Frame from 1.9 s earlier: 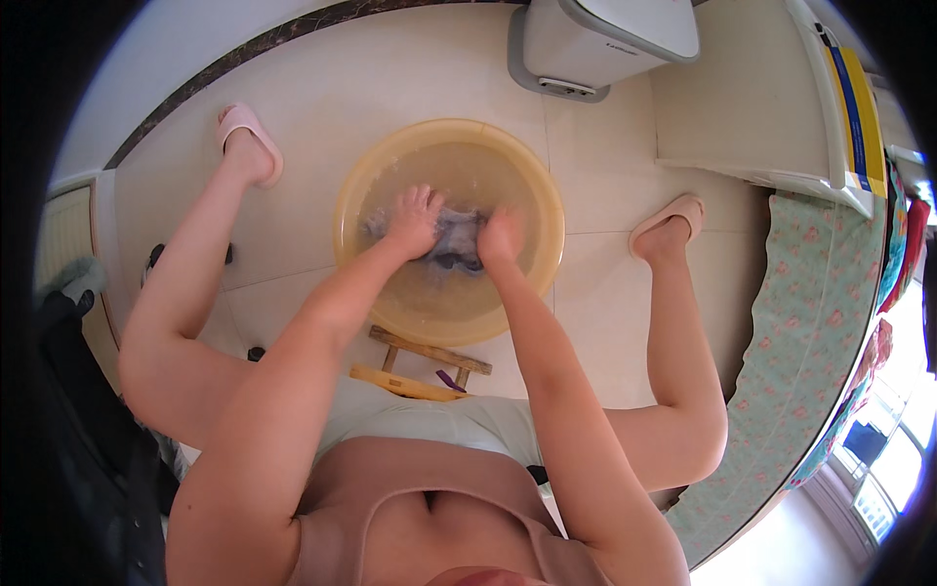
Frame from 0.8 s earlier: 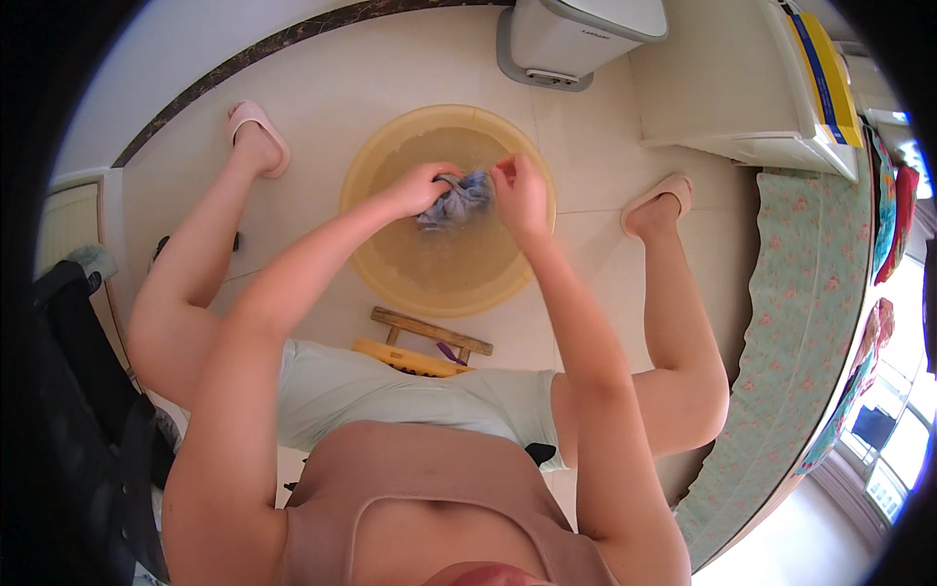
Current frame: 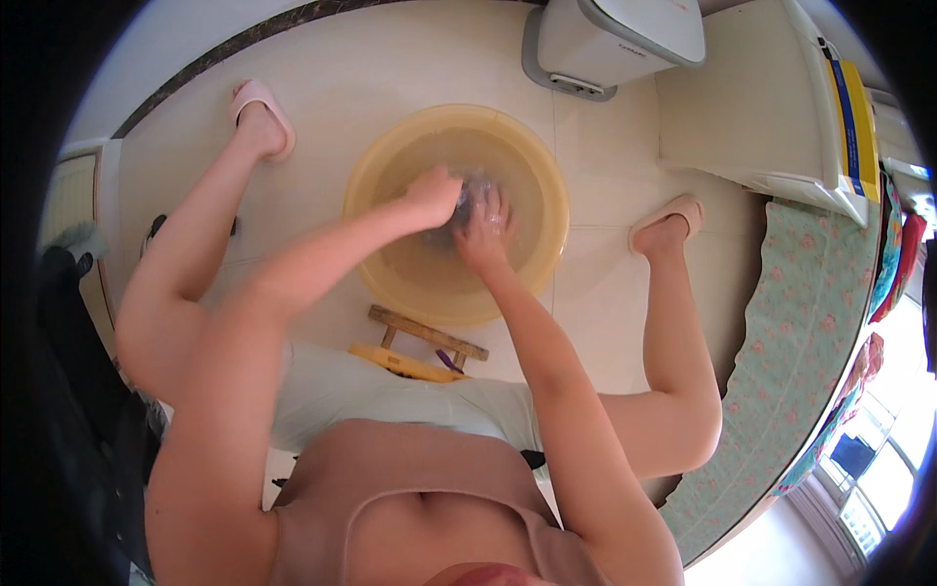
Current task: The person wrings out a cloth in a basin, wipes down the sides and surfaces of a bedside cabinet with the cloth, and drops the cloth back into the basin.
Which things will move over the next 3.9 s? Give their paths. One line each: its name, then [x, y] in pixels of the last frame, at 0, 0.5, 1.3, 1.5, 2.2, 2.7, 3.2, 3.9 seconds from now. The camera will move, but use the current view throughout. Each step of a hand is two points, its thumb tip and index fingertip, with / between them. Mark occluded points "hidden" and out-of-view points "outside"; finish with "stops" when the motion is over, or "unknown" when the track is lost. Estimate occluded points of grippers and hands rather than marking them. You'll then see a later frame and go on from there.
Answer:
blue and gray checkered cloth: [466, 205] [450, 192] [480, 225] [479, 199] [474, 210] [477, 223] [486, 218] [493, 226]
left hand: [444, 193]/[446, 187] [432, 145]/[430, 166] [465, 187]/[499, 222] [481, 198]/[498, 209] [484, 214]/[484, 222] [489, 237]/[474, 241] [495, 240]/[487, 240] [499, 248]/[484, 254]
right hand: [451, 229]/[476, 188] [464, 222]/[469, 191] [491, 184]/[499, 164] [513, 167]/[468, 175] [461, 174]/[464, 173] [458, 198]/[467, 199] [517, 158]/[480, 180] [483, 177]/[485, 182]

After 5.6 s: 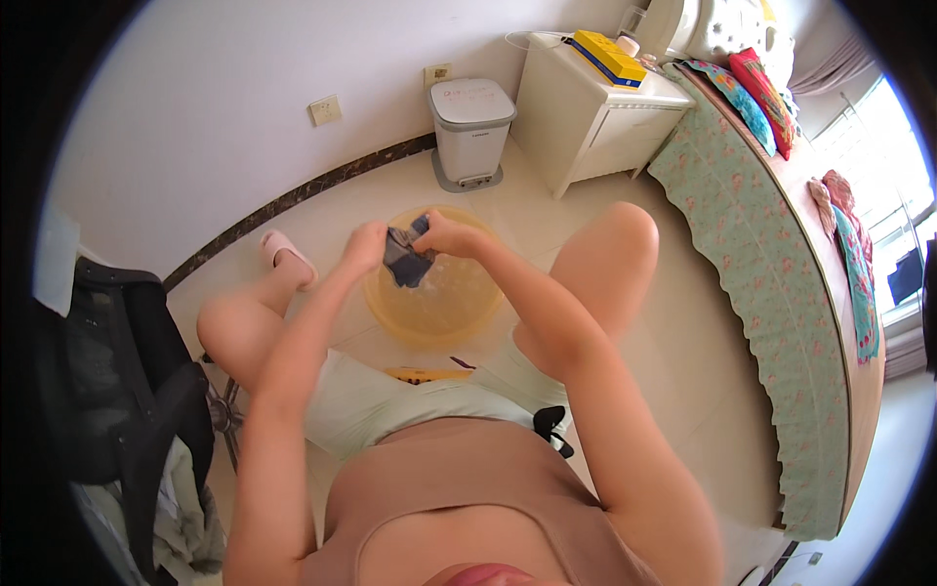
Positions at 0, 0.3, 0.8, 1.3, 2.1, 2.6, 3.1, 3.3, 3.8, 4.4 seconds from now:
blue and gray checkered cloth: [407, 255] [411, 235] [392, 201] [415, 171] [464, 174] [404, 222] [475, 174] [477, 157] [501, 173] [533, 196]
left hand: [382, 228]/[381, 236] [375, 185]/[370, 191] [405, 189]/[420, 165] [360, 208]/[340, 206] [441, 174]/[442, 174] [396, 58]/[423, 50] [403, 114]/[423, 126] [399, 88]/[409, 96] [452, 156]/[446, 131] [526, 167]/[535, 190]
right hand: [413, 246]/[416, 224] [413, 244]/[414, 219] [406, 208]/[402, 191] [457, 120]/[454, 113] [496, 138]/[509, 134] [386, 157]/[373, 156] [470, 137]/[449, 147] [518, 147]/[498, 158] [565, 165]/[556, 180] [541, 187]/[544, 193]

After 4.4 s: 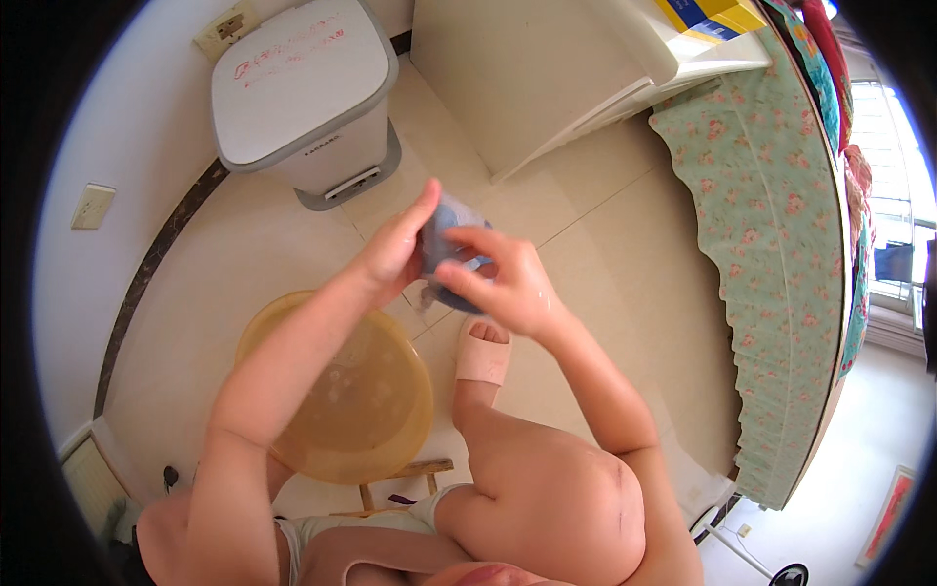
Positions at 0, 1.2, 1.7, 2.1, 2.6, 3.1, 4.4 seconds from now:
blue and gray checkered cloth: [452, 256] [598, 144] [520, 201] [547, 83] [520, 84] [487, 104] [470, 49]
left hand: [431, 187]/[455, 221] [602, 102]/[585, 96] [511, 173]/[505, 173] [542, 37]/[539, 26] [501, 52]/[496, 41] [462, 81]/[458, 81] [445, 27]/[433, 18]
right hand: [467, 246]/[475, 243] [607, 157]/[592, 150] [522, 195]/[516, 198] [557, 103]/[536, 93] [518, 110]/[508, 104] [484, 116]/[475, 116] [451, 70]/[449, 74]

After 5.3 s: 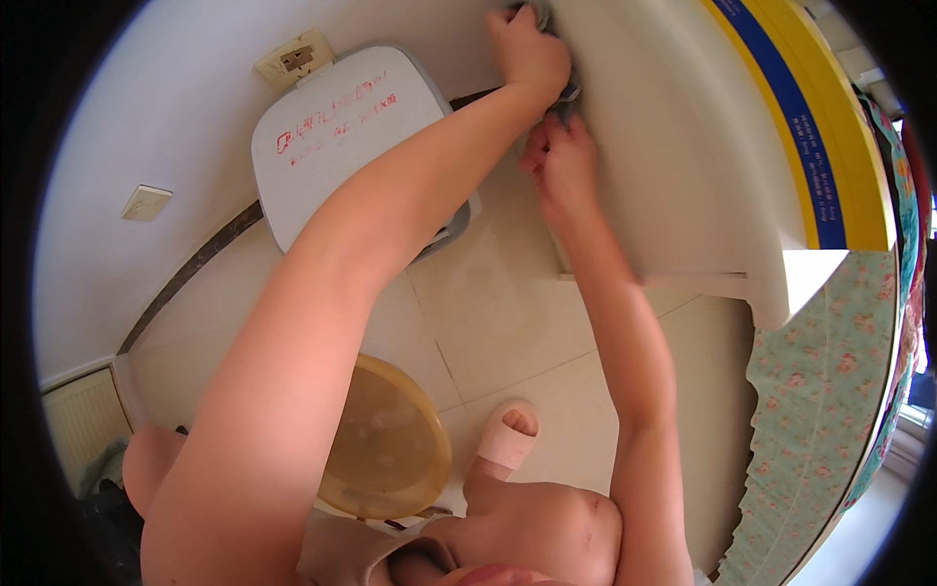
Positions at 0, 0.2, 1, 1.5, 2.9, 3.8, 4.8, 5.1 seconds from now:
blue and gray checkered cloth: [565, 76] [557, 72] [572, 63] [562, 80] [614, 246] [565, 269] [613, 119] [590, 64]
left hand: [535, 47]/[534, 30] [524, 33]/[524, 15] [548, 5]/outside [532, 40]/[522, 22] [591, 273]/[615, 271] [560, 261]/[565, 237] [574, 80]/[565, 58] [543, 19]/outside
right hand: [544, 121]/[543, 127] [527, 108]/[524, 113] [540, 101]/[541, 112] [517, 109]/[521, 113] [538, 311]/[530, 304] [533, 307]/[523, 313] [581, 159]/[564, 160] [551, 112]/[541, 121]

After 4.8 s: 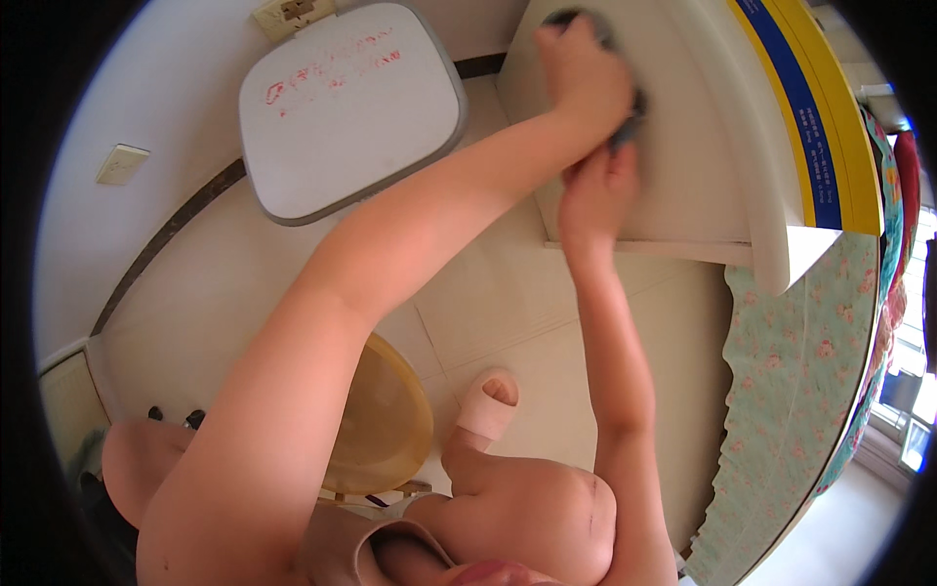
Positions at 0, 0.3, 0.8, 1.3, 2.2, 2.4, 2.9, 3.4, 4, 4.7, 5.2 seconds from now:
blue and gray checkered cloth: [627, 97] [611, 43] [585, 35] [586, 24] [575, 25] [577, 19] [567, 16] [549, 67] [525, 308] [577, 254] [684, 205]
left hand: [591, 56]/[583, 35] outside [541, 1]/outside outside outside outside [549, 2]/outside [543, 26]/outside [517, 283]/[561, 290] [545, 213]/[562, 180] [687, 251]/[711, 222]
right hand: [592, 130]/[576, 129] [568, 82]/[557, 90] [542, 82]/[531, 88] [534, 79]/[521, 75] [523, 97]/[516, 88] [520, 85]/[513, 76] [521, 84]/[516, 75] [525, 121]/[520, 124] [588, 308]/[573, 246] [592, 304]/[610, 277] [636, 297]/[669, 287]

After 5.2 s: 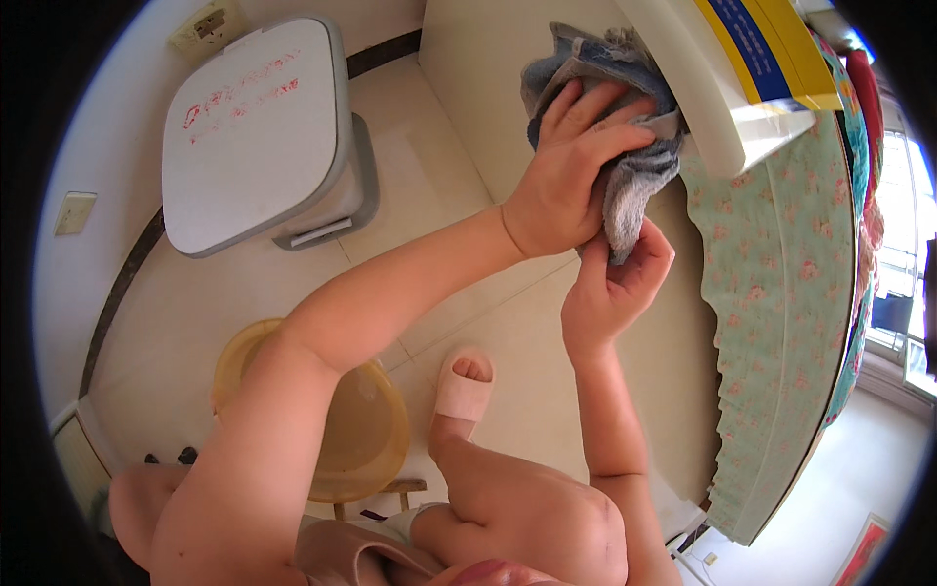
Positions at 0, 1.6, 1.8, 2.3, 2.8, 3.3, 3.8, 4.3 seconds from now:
blue and gray checkered cloth: [618, 125] outside outside outside [552, 5] outside [483, 77] [444, 86]
left hand: [632, 170]/[647, 127] outside outside outside [578, 22]/outside outside [479, 61]/[472, 60] [425, 70]/[426, 67]
right hand: [590, 235]/[622, 217] [483, 205]/[555, 116] [481, 207]/[548, 118] [506, 225]/[566, 143] [545, 221]/[593, 167] [527, 222]/[571, 162] [520, 240]/[556, 184] [518, 255]/[541, 201]

